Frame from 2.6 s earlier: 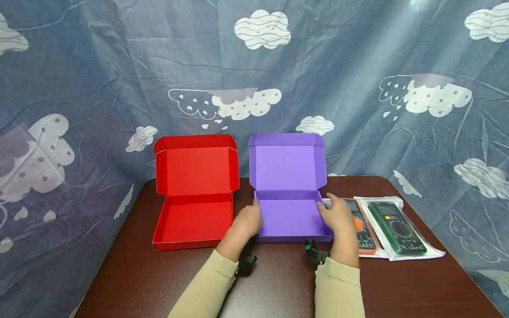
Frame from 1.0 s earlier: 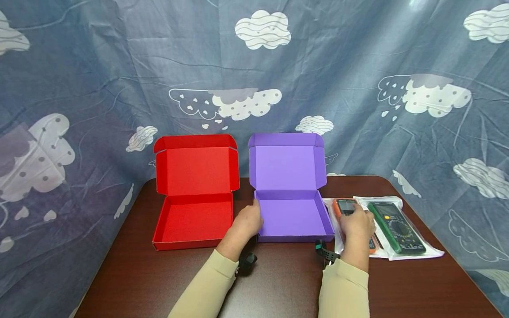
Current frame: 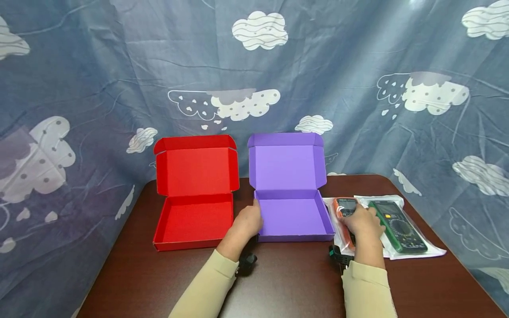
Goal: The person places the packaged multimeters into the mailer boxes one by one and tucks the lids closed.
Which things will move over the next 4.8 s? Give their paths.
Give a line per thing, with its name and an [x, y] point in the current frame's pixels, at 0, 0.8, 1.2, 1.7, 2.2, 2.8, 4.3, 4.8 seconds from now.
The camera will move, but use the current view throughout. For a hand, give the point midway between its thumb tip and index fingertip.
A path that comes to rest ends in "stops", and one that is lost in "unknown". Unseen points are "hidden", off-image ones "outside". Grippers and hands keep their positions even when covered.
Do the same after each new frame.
bagged orange multimeter: [355, 224] [356, 224] [356, 224] [355, 224] [355, 220] [358, 215] [342, 201] [317, 205]
right hand: [361, 214] [361, 214] [361, 214] [362, 213] [365, 208] [371, 200] [352, 192] [323, 200]

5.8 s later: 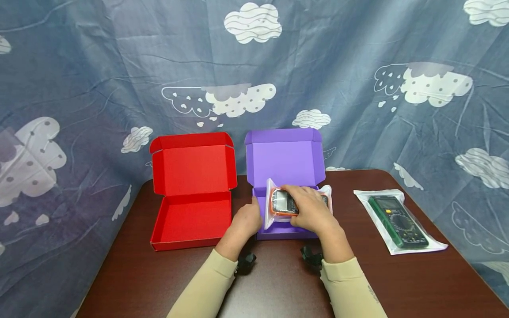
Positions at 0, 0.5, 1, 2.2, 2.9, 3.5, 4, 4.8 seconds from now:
bagged orange multimeter: [298, 203] [296, 200] [293, 201] [288, 209] stops
right hand: [299, 204] [297, 200] [295, 201] [291, 209] [290, 211] [290, 211] stops

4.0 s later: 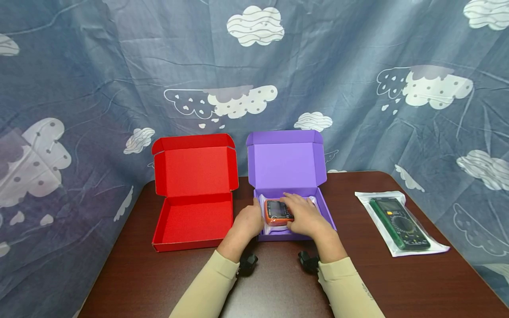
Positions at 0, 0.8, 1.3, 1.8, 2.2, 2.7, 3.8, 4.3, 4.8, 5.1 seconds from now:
left hand: [268, 208] [268, 208] [267, 208] [268, 210] [267, 195] stops
right hand: [294, 213] [295, 214] [305, 208] [319, 198] [336, 192] [334, 190] [329, 188] [330, 189] stops

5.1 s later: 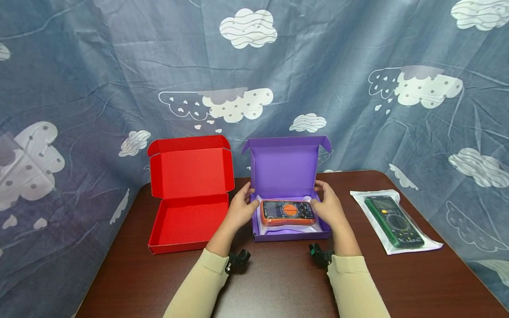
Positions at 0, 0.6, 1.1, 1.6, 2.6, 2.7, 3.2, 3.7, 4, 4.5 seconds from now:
purple mailer box: [285, 189] [286, 190] [286, 192] [288, 194] [289, 196] [289, 196] [291, 195] [291, 200] [291, 202] [291, 208]
right hand: [326, 191] [329, 188] [330, 190] [331, 192] [335, 192] [335, 192] [337, 195] [334, 196] [338, 194] [340, 197]

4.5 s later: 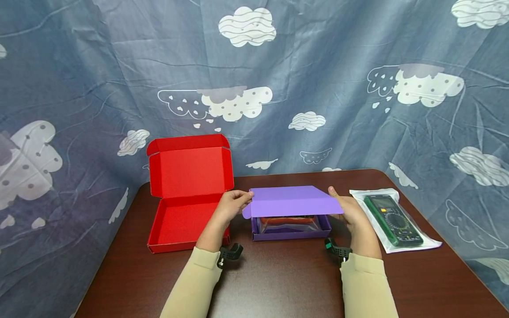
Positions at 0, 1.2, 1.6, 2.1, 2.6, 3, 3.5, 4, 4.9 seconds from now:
left hand: [262, 196] [264, 202] [264, 205] [263, 210] [263, 213] [263, 215] [264, 226] [264, 224] [263, 232]
right hand: [339, 196] [339, 200] [334, 204] [333, 208] [333, 212] [334, 214] [336, 220] [335, 218] [337, 229]

